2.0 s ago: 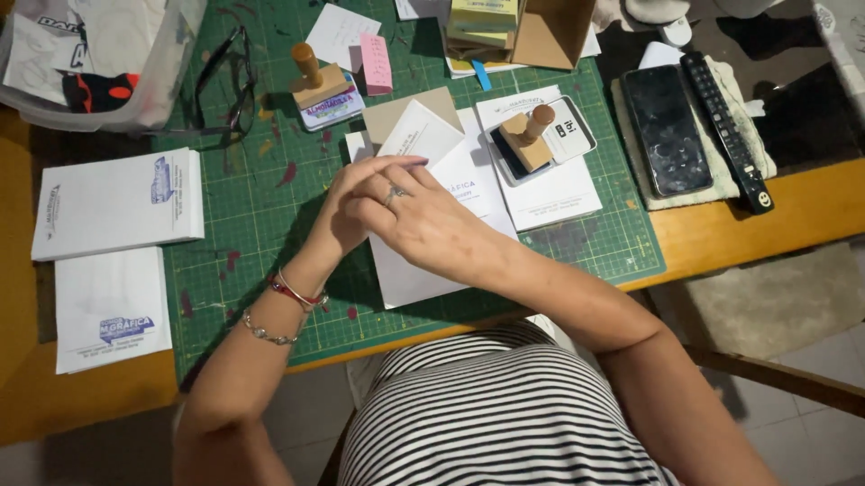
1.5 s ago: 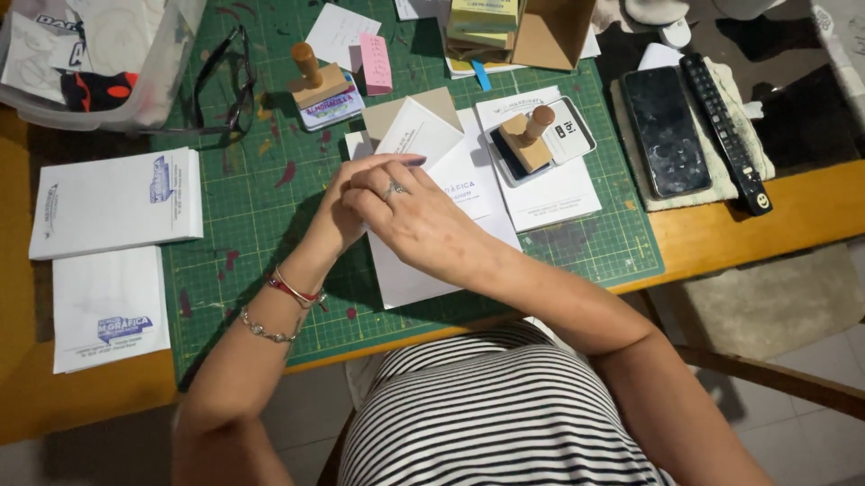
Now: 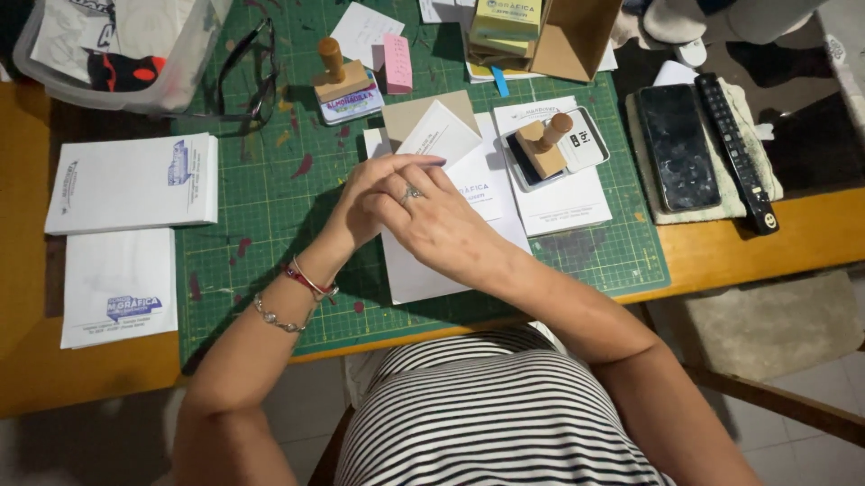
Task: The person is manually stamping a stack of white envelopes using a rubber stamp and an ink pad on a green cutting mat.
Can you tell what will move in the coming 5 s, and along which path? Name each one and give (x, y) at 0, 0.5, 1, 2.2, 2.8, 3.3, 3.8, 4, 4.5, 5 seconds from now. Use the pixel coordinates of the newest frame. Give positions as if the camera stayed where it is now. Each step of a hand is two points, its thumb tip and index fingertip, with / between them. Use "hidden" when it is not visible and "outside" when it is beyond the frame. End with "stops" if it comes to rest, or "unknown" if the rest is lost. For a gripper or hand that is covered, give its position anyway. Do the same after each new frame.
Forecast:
right hand: (385, 214)/(373, 207) (382, 213)/(382, 208) (381, 210)/(384, 206) (383, 215)/(368, 201) (380, 218)/(375, 207) (379, 218)/(376, 210) (380, 216)/(361, 206) (377, 217)/(357, 207) (383, 236)/(390, 226) (473, 162)/(462, 139)

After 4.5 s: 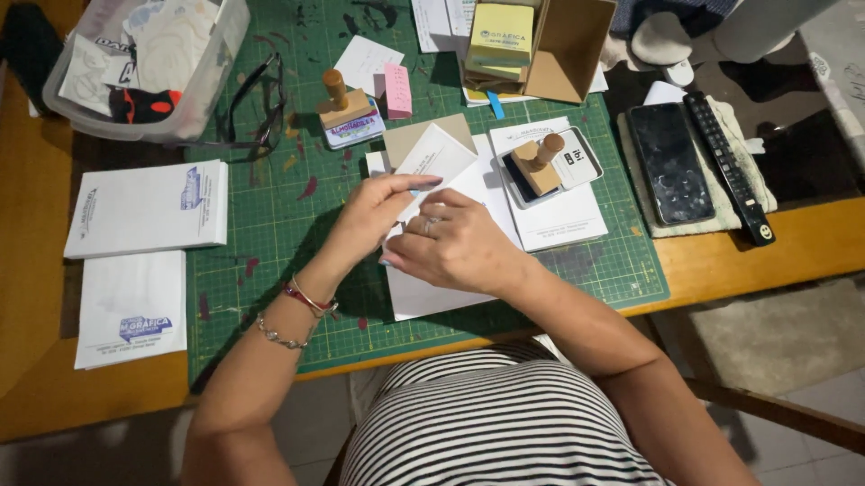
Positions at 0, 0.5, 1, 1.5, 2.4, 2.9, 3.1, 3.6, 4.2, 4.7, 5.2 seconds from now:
white paper pad with cardboard cover: (437, 167) (441, 174) (445, 183) (446, 185) (448, 190) (443, 186) stops
left hand: (415, 195)/(443, 176) (416, 204)/(442, 185) (424, 210)/(450, 198) (430, 213)/(456, 209) (443, 216)/(457, 212) (438, 211)/(435, 221) (414, 206)/(465, 197) (426, 204)/(464, 192) (437, 216)/(464, 193) (450, 254)/(467, 202) (438, 217)/(429, 222)
right hand: (383, 252)/(391, 242) (468, 181)/(457, 159) (525, 124)/(523, 122) outside/(800, 64) (627, 57)/(611, 52) unknown

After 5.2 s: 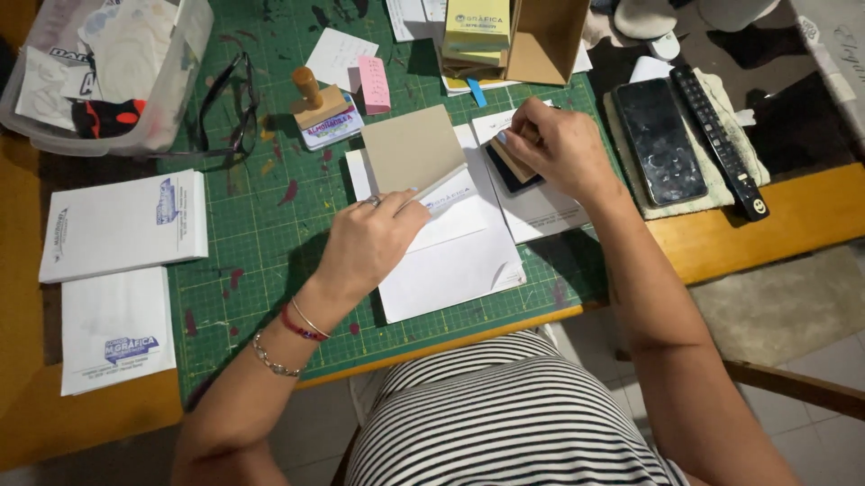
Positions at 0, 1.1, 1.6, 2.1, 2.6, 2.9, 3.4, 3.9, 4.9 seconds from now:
wooden rubber stamp: (515, 155) (516, 155) (447, 197) (443, 204) (446, 204) (528, 146) (516, 153) stops
left hand: (423, 212)/(415, 219) (396, 192)/(413, 153) (385, 185)/(396, 136) (386, 188)/(400, 140) (391, 187)/(404, 145) (394, 189)/(419, 160) (405, 208)/(434, 192) (442, 241)/(437, 192) (424, 212)/(419, 214)
right hand: (506, 137)/(520, 128) (508, 141)/(528, 125) (445, 199)/(448, 184) (441, 209)/(438, 196) (441, 204)/(448, 191) (534, 128)/(547, 115) (509, 123)/(532, 126) stops

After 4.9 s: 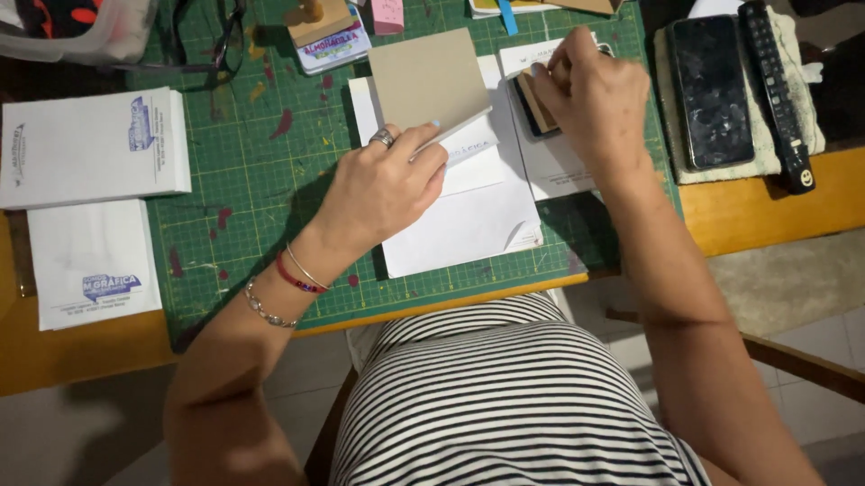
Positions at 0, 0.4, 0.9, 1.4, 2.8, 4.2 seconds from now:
wooden rubber stamp: (543, 96) (541, 93) (544, 92) (542, 92) (458, 153) (541, 91)
left hand: (437, 160)/(432, 161) (438, 155)/(429, 173) (440, 152)/(434, 168) (426, 141)/(429, 144) (398, 126)/(428, 111) (452, 202)/(452, 140)
right hand: (538, 60)/(566, 64) (540, 55)/(569, 66) (539, 57)/(570, 66) (534, 59)/(564, 65) (452, 155)/(457, 138) (545, 52)/(566, 64)

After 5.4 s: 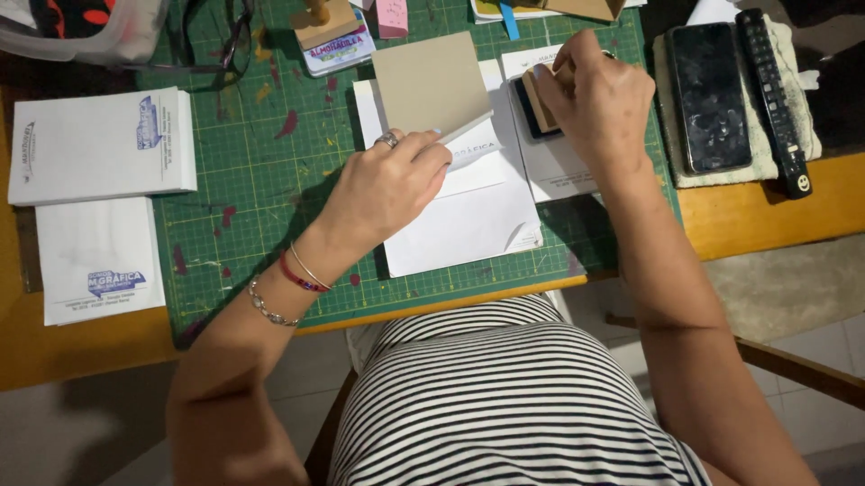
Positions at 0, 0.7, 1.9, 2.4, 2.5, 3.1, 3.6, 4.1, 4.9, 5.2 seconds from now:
left hand: (441, 158)/(438, 160) (436, 163)/(440, 181) (430, 157)/(456, 118) (437, 171)/(449, 144) (436, 168)/(448, 141) (437, 167)/(452, 132) (444, 164)/(458, 134) stops
right hand: (542, 64)/(570, 68) (535, 71)/(559, 56) (480, 173)/(477, 171) (422, 228)/(402, 215) (420, 236)/(400, 222) (416, 233)/(392, 215) (423, 224)/(407, 208) (413, 225)/(407, 210) (413, 234)/(406, 222) (416, 237)/(405, 221)

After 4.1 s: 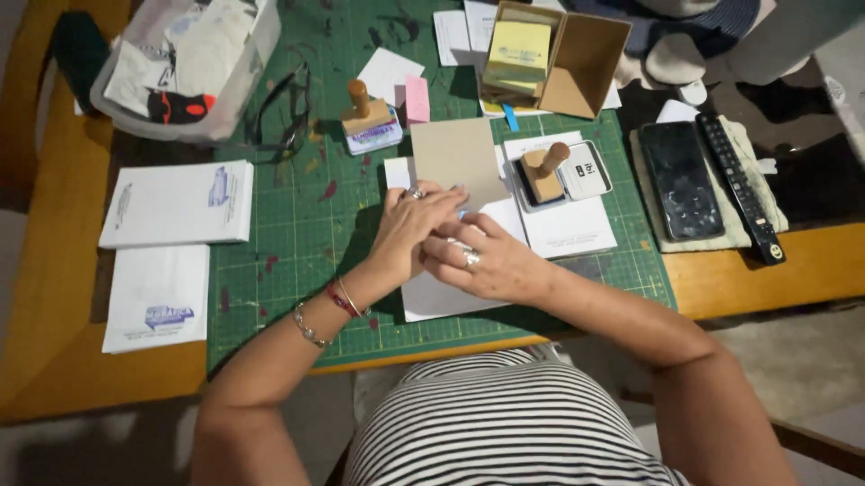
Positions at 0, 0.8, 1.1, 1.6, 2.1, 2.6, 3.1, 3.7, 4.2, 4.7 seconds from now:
right hand: (431, 263)/(426, 251) (431, 270)/(426, 260) (433, 273)/(424, 260) (434, 271)/(422, 257) (435, 267)/(423, 252) (433, 277)/(419, 261) (436, 280)/(426, 261) (436, 285)/(429, 262) (448, 276)/(446, 251) (446, 280)/(444, 261)

